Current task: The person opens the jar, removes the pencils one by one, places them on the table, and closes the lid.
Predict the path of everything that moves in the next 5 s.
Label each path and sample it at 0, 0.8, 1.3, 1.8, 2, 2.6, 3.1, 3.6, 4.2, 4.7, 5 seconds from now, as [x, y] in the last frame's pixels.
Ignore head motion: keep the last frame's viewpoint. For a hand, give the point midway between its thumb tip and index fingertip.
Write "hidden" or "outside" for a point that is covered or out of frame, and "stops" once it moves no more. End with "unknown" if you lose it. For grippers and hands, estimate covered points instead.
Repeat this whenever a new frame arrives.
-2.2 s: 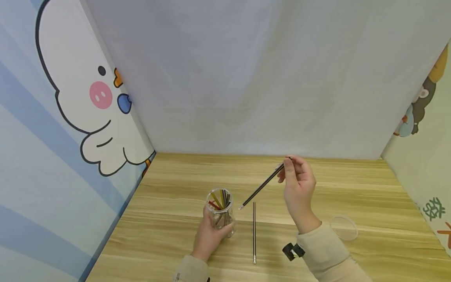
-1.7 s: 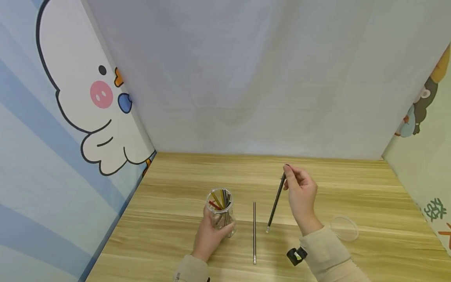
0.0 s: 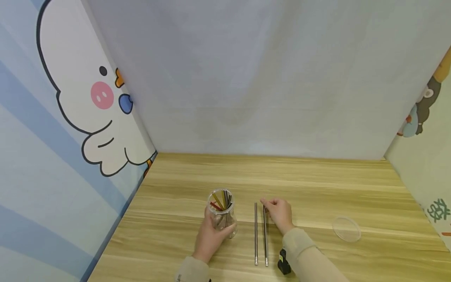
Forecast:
black pencil: [266, 234] [262, 233] [261, 233] [259, 232] [259, 232] [260, 243] stops
right hand: [258, 200] [255, 202] [255, 201] [254, 201] [254, 202] [255, 201] [254, 200] [248, 199] [234, 195] [219, 197] [215, 198]

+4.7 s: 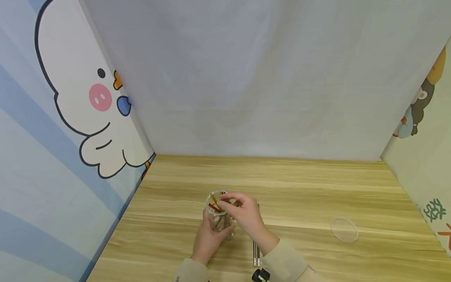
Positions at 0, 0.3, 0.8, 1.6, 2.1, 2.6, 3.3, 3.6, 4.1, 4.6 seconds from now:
red pencil: [216, 208] [216, 208] [215, 207] [214, 204] [215, 203] [220, 207] [228, 197] [236, 189] [260, 180] [269, 201]
right hand: [218, 198] [214, 199] [210, 200] [206, 201] [206, 200] [213, 190] [232, 175] [247, 169] [270, 157] [271, 169]

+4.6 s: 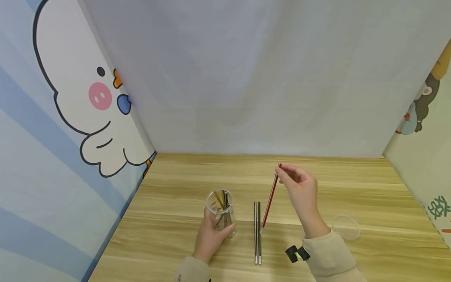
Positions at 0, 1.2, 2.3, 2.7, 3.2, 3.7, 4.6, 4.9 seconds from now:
red pencil: [271, 199] [263, 229] [259, 231] [259, 229] [259, 230] [260, 231] [259, 238] [259, 238]
right hand: [273, 167] [263, 195] [259, 202] [258, 203] [258, 204] [258, 205] [260, 201] [259, 200]

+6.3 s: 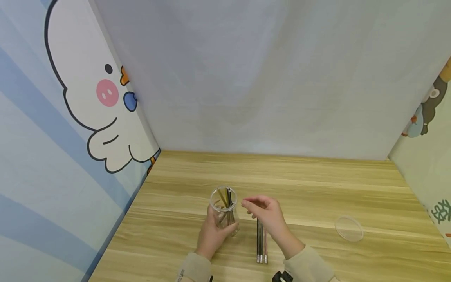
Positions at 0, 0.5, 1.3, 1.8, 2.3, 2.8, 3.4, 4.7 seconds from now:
gold pencil: hidden hidden hidden hidden hidden [223, 211] [224, 212] [240, 197]
right hand: [239, 198] [226, 203] [216, 206] [216, 205] [217, 205] [217, 205] [218, 205] [251, 176]

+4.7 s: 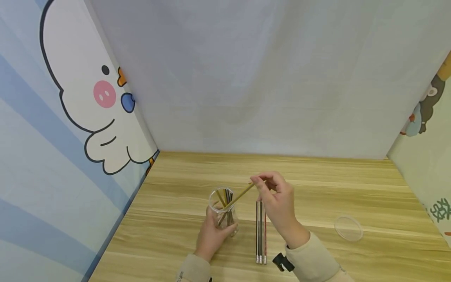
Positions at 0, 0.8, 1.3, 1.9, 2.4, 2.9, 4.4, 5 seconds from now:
gold pencil: hidden hidden [269, 205] [269, 213] [272, 226] [272, 230] [268, 229] [268, 230]
right hand: [249, 177] [277, 169] [284, 166] [272, 183] [268, 195] [267, 197] [264, 199] [263, 202]

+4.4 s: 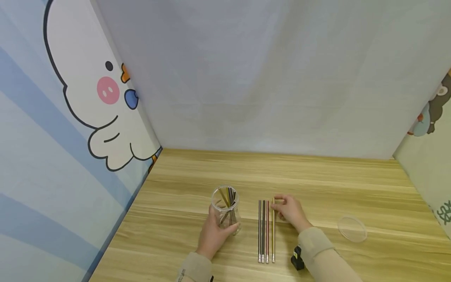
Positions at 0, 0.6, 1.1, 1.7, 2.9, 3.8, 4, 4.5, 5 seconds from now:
gold pencil: [273, 230] [274, 231] [274, 232] [276, 243] stops
right hand: [267, 198] [266, 201] [266, 201] [266, 200] [244, 196] [231, 198] [230, 199] [229, 200] [226, 203]

